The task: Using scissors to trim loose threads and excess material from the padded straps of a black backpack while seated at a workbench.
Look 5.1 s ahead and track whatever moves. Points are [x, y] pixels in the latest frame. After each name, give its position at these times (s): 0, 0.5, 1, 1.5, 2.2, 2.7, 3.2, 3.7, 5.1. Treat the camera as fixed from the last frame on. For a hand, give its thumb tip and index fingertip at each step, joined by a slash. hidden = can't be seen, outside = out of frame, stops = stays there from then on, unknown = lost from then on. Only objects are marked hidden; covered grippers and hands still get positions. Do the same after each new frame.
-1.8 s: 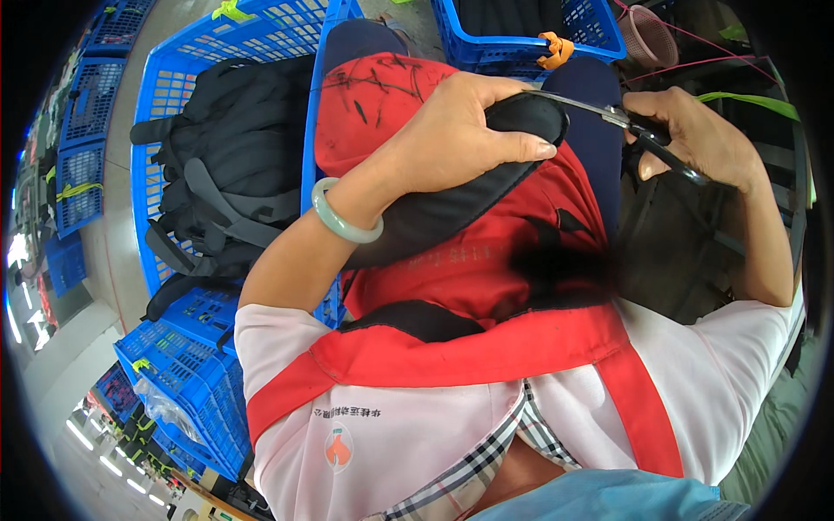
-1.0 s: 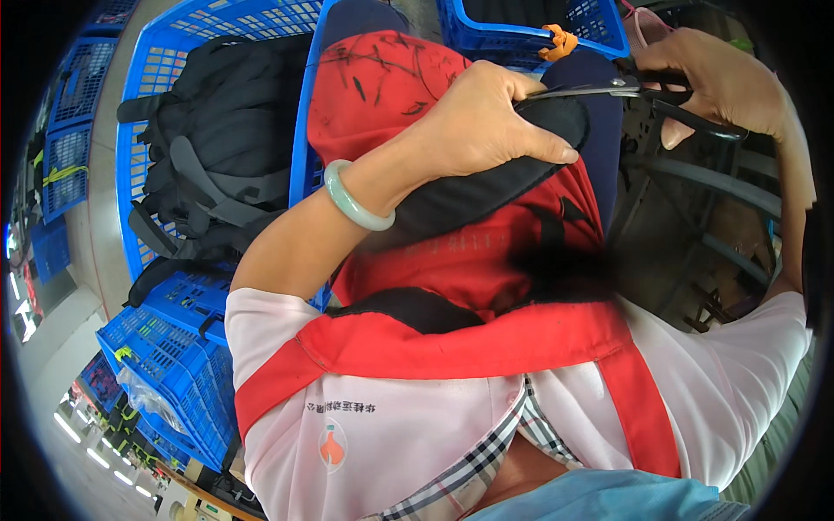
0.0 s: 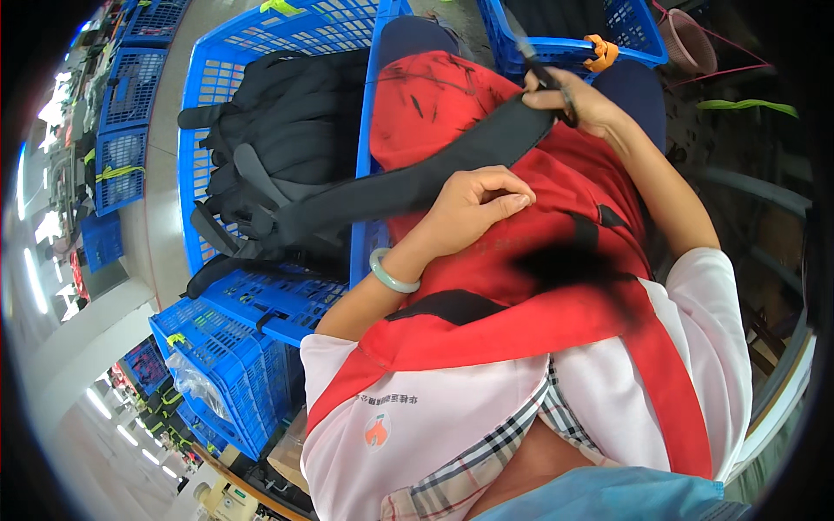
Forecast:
black-handled scissors: [534, 63] [517, 88] [535, 113] [527, 131] [510, 128] [500, 124] [493, 121] [497, 123] [487, 123]
black padded strap: [410, 186] [371, 69] [369, 62] [373, 69] [373, 74] [368, 68] [368, 68] [361, 70] [352, 77]
left hand: [524, 202]/[531, 200] [470, 119]/[466, 100] [444, 101]/[427, 72] [474, 122]/[456, 96] [463, 125]/[449, 98] [444, 113]/[428, 90] [450, 115]/[434, 89] [441, 114]/[426, 89] [431, 116]/[415, 89]
right hand: [528, 96]/[538, 92] [495, 122]/[508, 114] [531, 156]/[534, 125] [543, 194]/[542, 136] [516, 174]/[532, 145] [511, 184]/[520, 134] [506, 186]/[512, 127] [511, 186]/[516, 126] [496, 168]/[512, 136]

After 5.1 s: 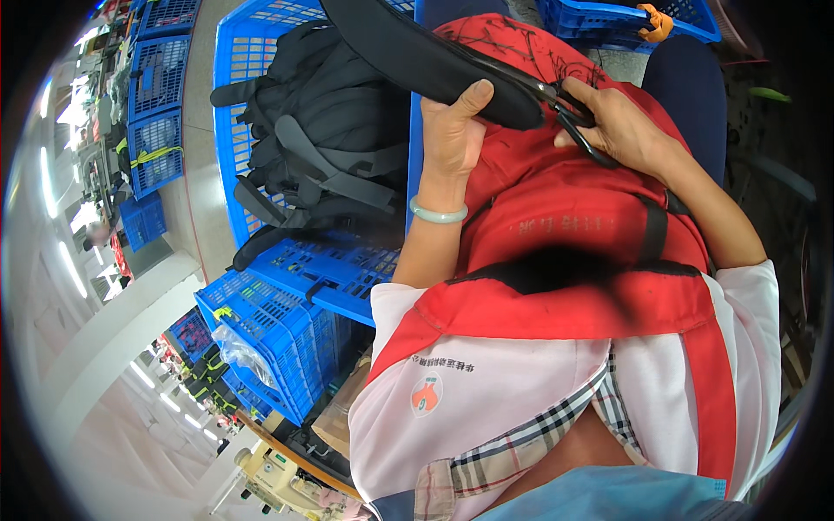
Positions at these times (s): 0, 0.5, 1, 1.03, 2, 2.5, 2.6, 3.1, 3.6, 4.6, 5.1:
black padded strap: [397, 46] [412, 40] [404, 41] [405, 41] [415, 47] [431, 45] [439, 42] [439, 44] [436, 57] [444, 58] [440, 53]
left hand: [489, 86]/[469, 57] [481, 75]/[467, 52] [486, 79]/[464, 53] [487, 79]/[464, 53] [482, 75]/[461, 51] [473, 64]/[462, 43] [481, 64]/[466, 42] [492, 68]/[481, 46] [470, 71]/[459, 46] [483, 73]/[464, 47] [471, 70]/[461, 49]
right hand: [558, 143]/[573, 108] [554, 126]/[562, 97] [555, 138]/[566, 100] [554, 137]/[565, 100] [554, 124]/[561, 99] [556, 117]/[565, 97] [551, 113]/[561, 92] [547, 112]/[556, 90] [561, 114]/[560, 79] [564, 128]/[564, 92] [561, 120]/[563, 94]

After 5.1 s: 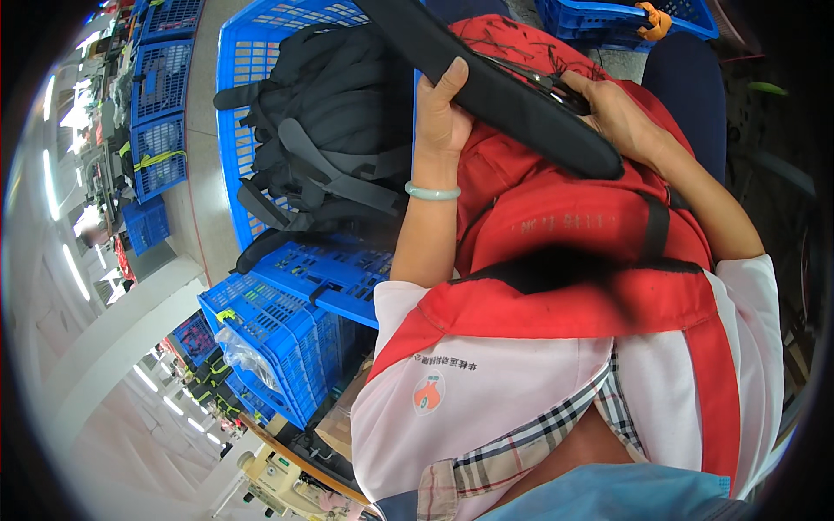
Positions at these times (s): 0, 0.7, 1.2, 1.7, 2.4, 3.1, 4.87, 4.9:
black-handled scissors: [547, 83] [566, 72] [552, 63] [523, 65] [524, 64] [511, 62] outside outside
black padded strap: [440, 55] [456, 60] [451, 87] [463, 68] [468, 69] [478, 78] hidden hidden
left hand: [472, 70]/[461, 50] [488, 71]/[470, 46] [435, 69]/[429, 54] [455, 58]/[442, 38] [468, 60]/[454, 43] [457, 55]/[447, 42] [577, 69]/[581, 59] [576, 68]/[580, 58]
right hand: [562, 119]/[563, 93] [560, 90]/[563, 87] [556, 101]/[562, 83] [556, 103]/[541, 66] [550, 97]/[544, 66] [538, 93]/[532, 63] [657, 8]/[664, 3] [654, 4]/outside

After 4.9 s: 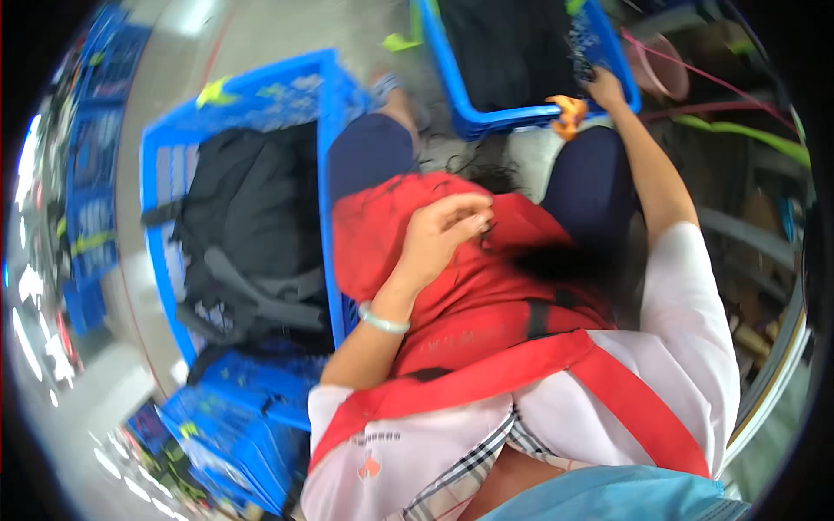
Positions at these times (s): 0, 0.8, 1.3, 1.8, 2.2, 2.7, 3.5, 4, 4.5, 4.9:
black-handled scissors: [580, 63] [545, 85] [521, 94] [462, 218] [457, 212] [438, 263] [428, 248] [423, 243] [424, 242] [415, 235]
black padded strap: hidden [268, 269] [249, 262] [369, 231] [369, 232] [317, 213] [320, 234] [313, 238] [310, 245] [300, 244]
left hand: [486, 221]/[492, 204] [312, 290]/[294, 299] [234, 310]/[261, 264] [349, 238]/[369, 218] [381, 247]/[378, 209] [327, 215]/[318, 191] [353, 250]/[339, 230] [355, 253]/[339, 227] [363, 257]/[350, 237] [334, 255]/[320, 236]
right hand: [587, 78]/[596, 70] [552, 95]/[550, 78] [517, 118]/[517, 102] [448, 246]/[449, 229] [444, 261]/[445, 242] [436, 296]/[445, 270] [437, 304]/[446, 246] [429, 293]/[445, 248] [422, 286]/[443, 244] [415, 282]/[435, 237]

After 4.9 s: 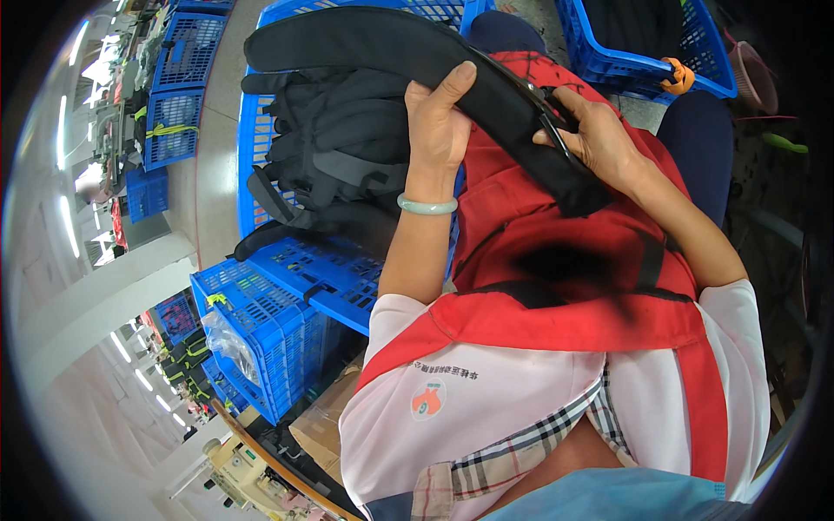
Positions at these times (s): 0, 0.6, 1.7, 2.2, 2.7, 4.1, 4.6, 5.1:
black-handled scissors: [538, 98] [535, 89] [537, 82] [540, 84] [533, 62] [543, 65] [540, 58] [545, 50]
black padded strap: [437, 57] [430, 48] [435, 40] [438, 44] [423, 29] [429, 28] [429, 25] [436, 16]
left hand: [470, 69]/[460, 52] [457, 58]/[444, 39] [479, 55]/[469, 40] [474, 60]/[460, 39] [454, 36]/[437, 13] [456, 37]/[440, 12] [471, 39]/[457, 13] [467, 34]/[451, 7]
right hand: [534, 139]/[554, 112] [529, 130]/[549, 105] [532, 144]/[545, 95] [534, 138]/[539, 101] [534, 125]/[552, 86] [546, 126]/[560, 79] [544, 121]/[564, 85] [542, 100]/[569, 79]

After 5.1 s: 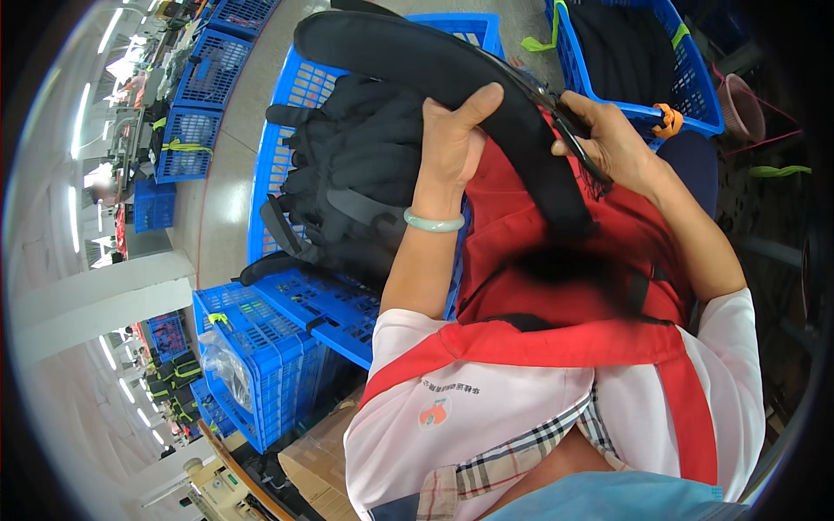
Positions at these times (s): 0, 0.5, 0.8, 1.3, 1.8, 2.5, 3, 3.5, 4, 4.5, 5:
black-handled scissors: [549, 104] [542, 95] [542, 87] [546, 75] [547, 62] [554, 56] [547, 43] outside [626, 78] [607, 109] [578, 143]
black padded strap: [463, 72] [448, 65] [456, 58] [456, 47] [467, 41] [470, 39] [471, 32] [431, 72] [525, 189] [520, 193] [513, 182]
left hand: [486, 89]/[475, 65] [469, 66]/[450, 48] [484, 66]/[464, 45] [476, 49]/[454, 25] [492, 44]/[472, 22] [462, 22]/[449, 4] [468, 20]/outside outside [552, 149]/[543, 126] [562, 133]/[563, 128] [523, 99]/[527, 99]
right hand: [545, 148]/[568, 130] [546, 153]/[565, 120] [544, 141]/[563, 113] [548, 129]/[568, 100] [549, 117]/[574, 93] [556, 123]/[587, 82] [549, 103]/[581, 76] [550, 36]/[564, 38] [603, 102]/[591, 114] [587, 126]/[593, 128] [573, 197]/[595, 162]

